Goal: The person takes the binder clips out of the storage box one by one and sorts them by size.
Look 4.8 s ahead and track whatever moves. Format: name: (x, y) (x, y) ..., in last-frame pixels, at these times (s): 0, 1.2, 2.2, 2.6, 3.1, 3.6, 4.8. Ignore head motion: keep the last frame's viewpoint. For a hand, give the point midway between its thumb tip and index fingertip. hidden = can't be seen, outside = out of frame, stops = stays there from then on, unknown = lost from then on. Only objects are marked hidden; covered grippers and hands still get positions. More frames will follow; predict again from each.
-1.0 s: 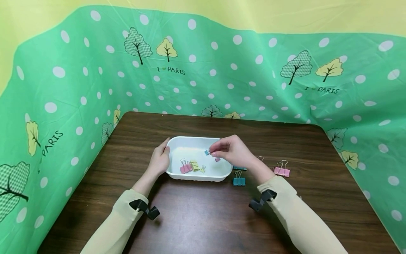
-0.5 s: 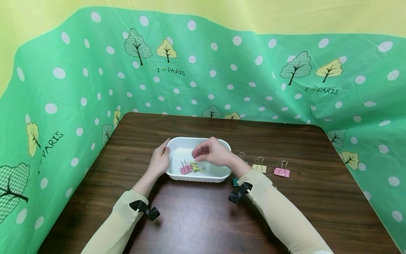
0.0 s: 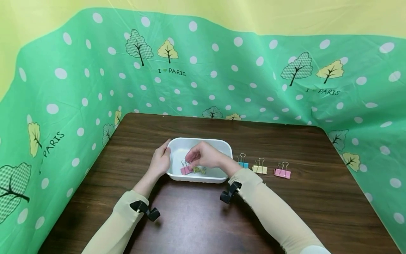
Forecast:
medium yellow binder clip: (197, 169) (197, 169) (204, 159) (213, 153) (233, 151) (248, 154) (261, 177)
right hand: (194, 166) (197, 162) (205, 150) (216, 144) (238, 141) (254, 143) (268, 167)

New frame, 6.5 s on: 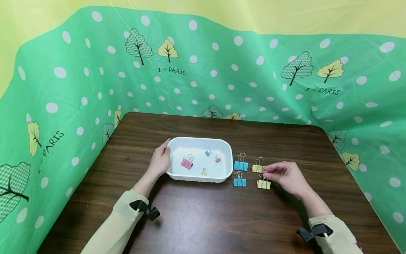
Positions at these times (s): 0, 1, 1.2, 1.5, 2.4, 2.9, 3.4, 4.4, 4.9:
right hand: (270, 175) (282, 167) (281, 162) (279, 157) (262, 146) (248, 142) (226, 143) (199, 152) (195, 154)

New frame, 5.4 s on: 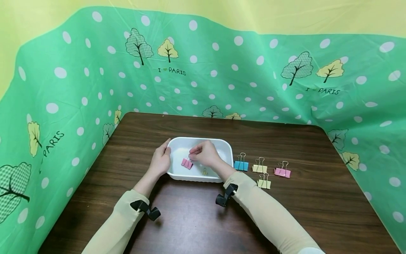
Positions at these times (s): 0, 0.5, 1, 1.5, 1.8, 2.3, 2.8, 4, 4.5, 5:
medium pink binder clip: (187, 164) (189, 163) (191, 159) (208, 153) (220, 149) (240, 149) (255, 154) (283, 178) (285, 185) (284, 186)
right hand: (195, 156) (195, 154) (199, 151) (216, 144) (230, 140) (250, 139) (267, 143) (293, 167) (294, 176) (294, 177)

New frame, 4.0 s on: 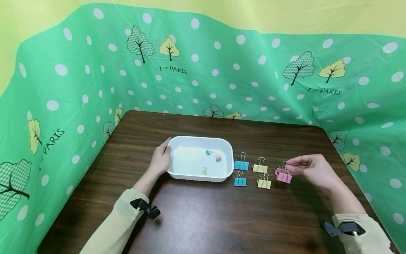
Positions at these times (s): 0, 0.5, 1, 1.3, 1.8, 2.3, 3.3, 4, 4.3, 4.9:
medium pink binder clip: (284, 178) (286, 186) stops
right hand: (294, 167) (295, 176) (294, 177) (295, 177) (302, 167) (299, 153) (260, 139) (223, 142) (216, 145) (215, 146)

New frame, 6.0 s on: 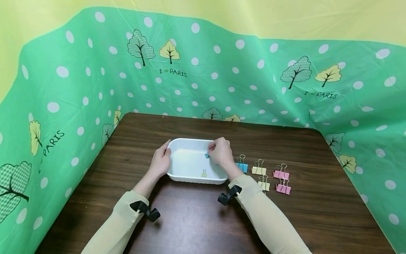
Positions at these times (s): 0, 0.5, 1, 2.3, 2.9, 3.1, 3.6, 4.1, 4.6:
small blue binder clip: (207, 156) (206, 156) (205, 153) (232, 150) (237, 169) (238, 176) (240, 193) (240, 202) (239, 202)
right hand: (214, 150) (213, 151) (212, 148) (243, 145) (246, 165) (246, 172) (246, 188) (244, 198) (244, 192)

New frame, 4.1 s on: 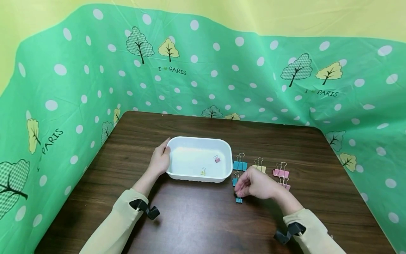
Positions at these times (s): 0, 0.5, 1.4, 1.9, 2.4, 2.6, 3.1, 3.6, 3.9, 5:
small pink binder clip: (217, 160) (217, 160) (217, 160) (217, 160) (217, 160) (217, 160) (218, 160) (217, 160) (213, 157) (210, 154)
right hand: (244, 196) (243, 191) (227, 159) (220, 155) (219, 154) (220, 154) (222, 156) (221, 158) (219, 155) (218, 152)

